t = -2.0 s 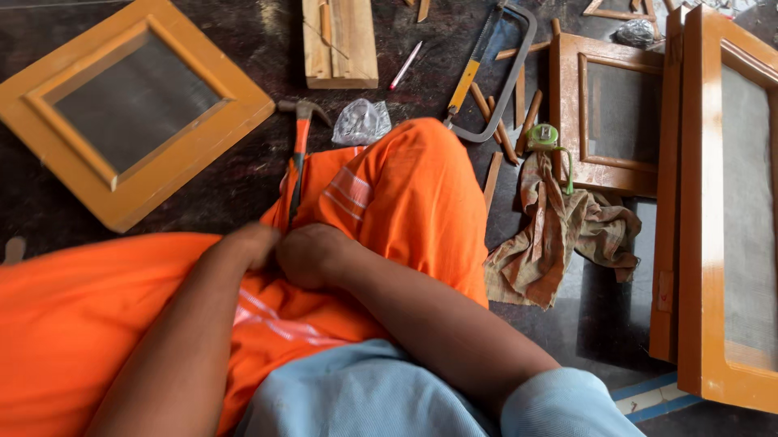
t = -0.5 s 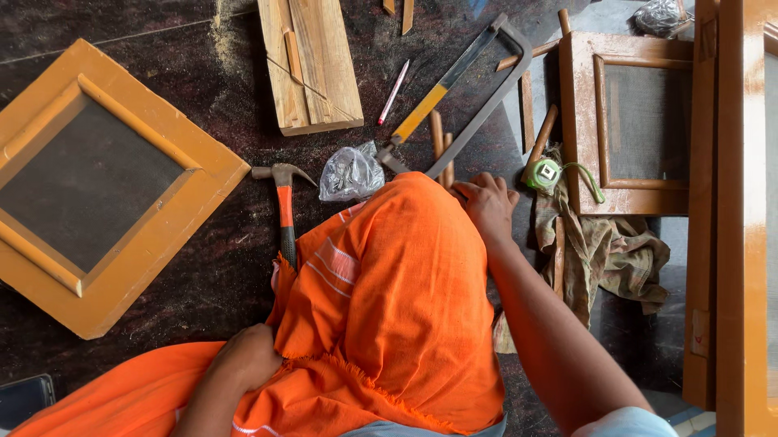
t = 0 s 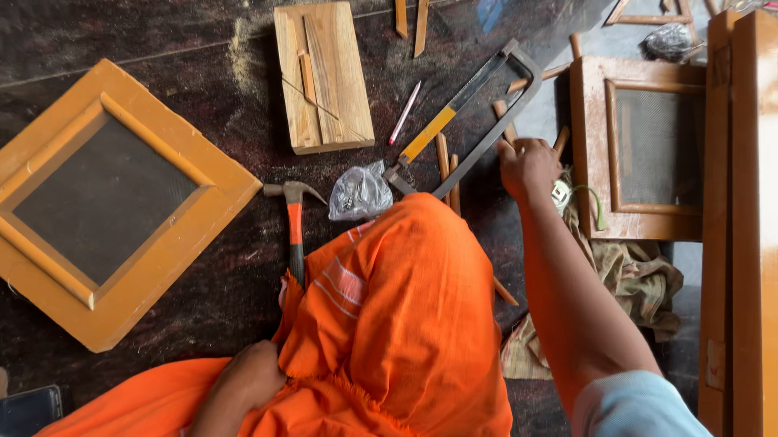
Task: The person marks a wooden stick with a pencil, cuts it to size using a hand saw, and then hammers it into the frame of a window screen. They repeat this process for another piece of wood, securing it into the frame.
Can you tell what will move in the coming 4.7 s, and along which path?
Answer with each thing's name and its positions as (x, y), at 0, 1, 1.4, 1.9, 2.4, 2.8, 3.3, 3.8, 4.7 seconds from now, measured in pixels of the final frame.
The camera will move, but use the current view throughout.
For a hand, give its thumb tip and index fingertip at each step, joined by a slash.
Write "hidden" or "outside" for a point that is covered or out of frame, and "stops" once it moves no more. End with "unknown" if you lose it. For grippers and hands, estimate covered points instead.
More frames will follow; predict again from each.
wooden beading stick: (508, 129) (466, 134) (468, 123) (481, 145) (494, 161) (498, 165) (507, 162) (488, 155) (292, 287)
left hand: (287, 370)/(279, 359) (286, 366)/(278, 358) (285, 368)/(276, 357) (287, 368)/(281, 356) (286, 362)/(280, 351) (287, 362)/(276, 344) (288, 357)/(277, 339) (331, 303)/(325, 281) (249, 339)/(258, 321)
right hand: (499, 146)/(514, 147) (495, 115)/(508, 94) (502, 137)/(512, 113) (496, 168)/(494, 179) (524, 184)/(508, 196) (523, 188)/(511, 201) (532, 194)/(515, 202) (484, 240)/(475, 240) (309, 259)/(290, 248)

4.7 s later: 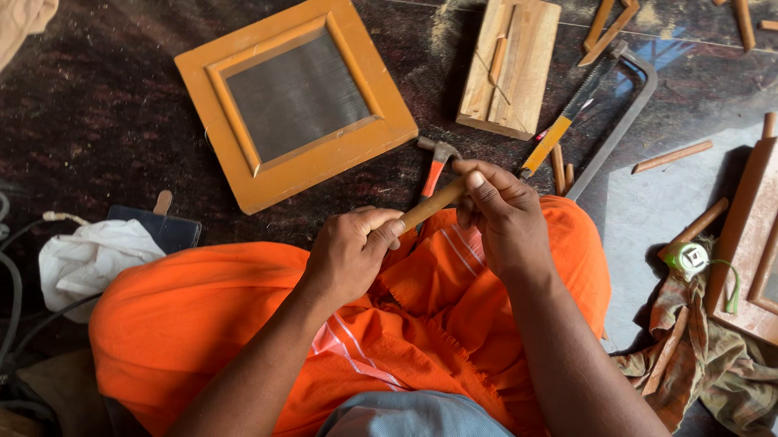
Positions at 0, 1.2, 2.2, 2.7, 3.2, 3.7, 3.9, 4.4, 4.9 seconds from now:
wooden beading stick: (433, 204) (397, 201) (410, 185) (495, 140) (469, 144) (537, 74) (530, 71) (501, 77) (493, 64)
wooden mitre block: (509, 67) (509, 67) (509, 67) (509, 67) (493, 54) (488, 38) (487, 44) (467, 71) (472, 78)
square orange window screen frame: (297, 97) (297, 97) (297, 97) (294, 95) (269, 55) outside stops
left hand: (400, 221)/(403, 216) (365, 211)/(361, 196) (363, 193)/(359, 188) (350, 185)/(323, 145) (279, 148)/(249, 110) (488, 112)/(444, 49) (472, 115)/(436, 55) (446, 145)/(417, 79) (421, 165)/(397, 126)
right hand: (475, 177)/(457, 165) (446, 194)/(438, 193) (468, 180)/(459, 184) (553, 126)/(547, 126) (519, 107)/(500, 110) (586, 77)/(581, 79) (579, 79)/(574, 78) (546, 83)/(544, 79) (516, 64)/(519, 64)

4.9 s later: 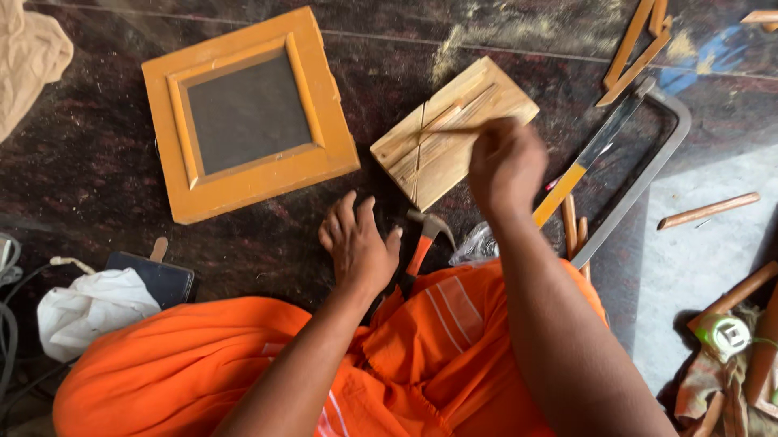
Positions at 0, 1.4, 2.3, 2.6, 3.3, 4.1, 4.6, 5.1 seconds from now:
wooden beading stick: (462, 130) (372, 177) (380, 144) (378, 144) (370, 136) stops
wooden mitre block: (453, 131) (453, 131) (427, 129) (424, 128) (406, 107) (403, 113) (405, 118) (408, 111)
claw hammer: (419, 254) (419, 254) (419, 254) (419, 254) (419, 254) (419, 254) (438, 235) (524, 165)
plastic bag of nails: (475, 244) (475, 244) (475, 244) (475, 244) (475, 244) (475, 244) (492, 227) (535, 208)
pink and white pencil: (585, 164) (585, 164) (585, 164) (585, 164) (585, 164) (585, 164) (585, 164) (621, 121)
left hand: (397, 233)/(369, 196) (370, 186)/(368, 165) (375, 157)/(378, 146) (375, 158)/(377, 147) (381, 164)/(368, 144) (375, 165)/(365, 145) (374, 167)/(364, 146) (381, 166)/(371, 145)
right hand: (486, 129)/(490, 129) (447, 174)/(456, 166) (451, 147)/(507, 115) (451, 146)/(505, 111) (565, 150)/(572, 154) (568, 206)/(596, 215) (419, 269)/(423, 250) (581, 179)/(595, 189)

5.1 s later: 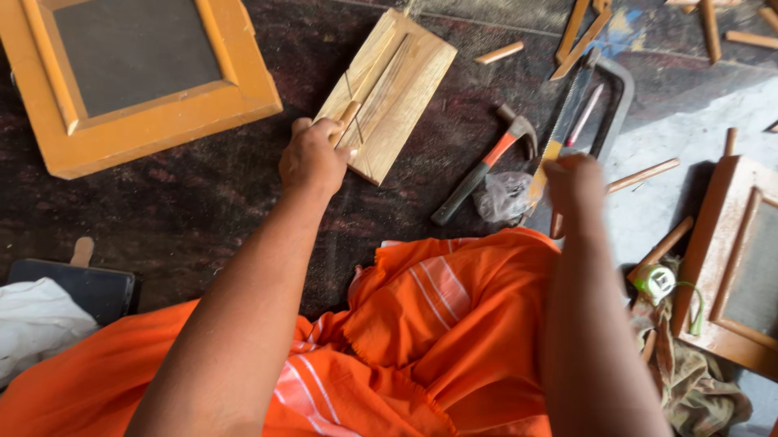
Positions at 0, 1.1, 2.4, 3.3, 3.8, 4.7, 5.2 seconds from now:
hacksaw with yellow blade: (581, 127) (612, 149) (352, 122) (342, 120) (344, 124) (336, 120) (325, 107)
pink and white pencil: (583, 117) (598, 128) stops
right hand: (540, 169)/(550, 178) (676, 192)/(647, 189) (393, 190)/(395, 179) (385, 197)/(384, 190) (395, 197)/(386, 200) (387, 192)/(387, 196) (382, 167)/(380, 191)

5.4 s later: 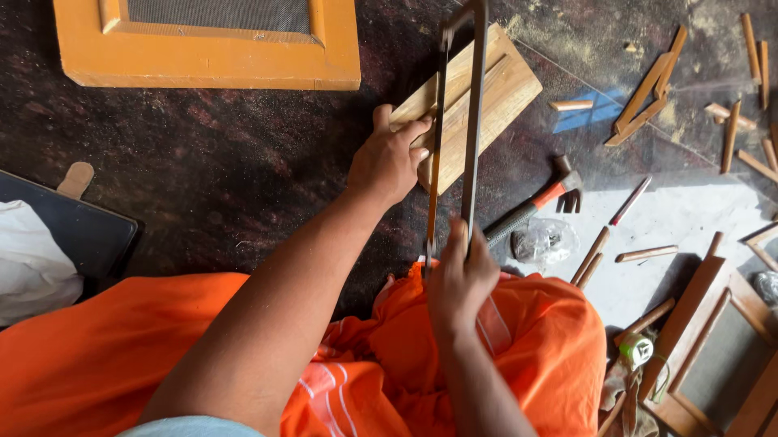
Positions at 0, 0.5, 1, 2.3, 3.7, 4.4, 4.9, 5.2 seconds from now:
hacksaw with yellow blade: (456, 136) (455, 141) (455, 145) (452, 143) (427, 178) (440, 153) (443, 147) (440, 146)
wooden beading stick: (418, 123) (416, 119) (415, 117) (411, 113) (386, 143) (397, 127) stops
wooden mitre block: (466, 107) (466, 102) (464, 100) (460, 93) (437, 125) (453, 103) stops
left hand: (421, 151)/(423, 120) (422, 146)/(424, 117) (420, 142)/(421, 112) (419, 140)/(418, 106) (393, 158)/(397, 135) (399, 146)/(395, 116) (401, 148)/(402, 112) (409, 150)/(401, 111)
right hand: (462, 218)/(446, 229) (460, 231)/(449, 231) (461, 234)/(455, 227) (458, 233)/(450, 226) (440, 261)/(430, 255) (447, 246)/(435, 242) (454, 246)/(441, 235) (453, 245)/(439, 234)

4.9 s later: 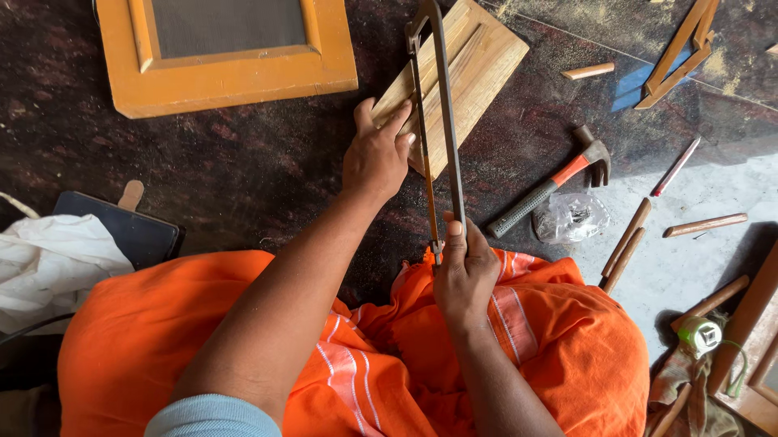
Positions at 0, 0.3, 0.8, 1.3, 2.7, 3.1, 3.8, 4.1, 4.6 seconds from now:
wooden mitre block: (451, 85) (448, 83) (445, 82) (441, 89) (444, 83) (443, 87) (441, 76) stops
right hand: (456, 222)/(447, 214) (456, 221)/(446, 213) (444, 222)/(450, 202) (456, 217)/(458, 196) (450, 212)/(453, 195) (452, 227)/(455, 209) (444, 215)/(447, 199) (448, 214)/(454, 194) (456, 219)/(461, 198)

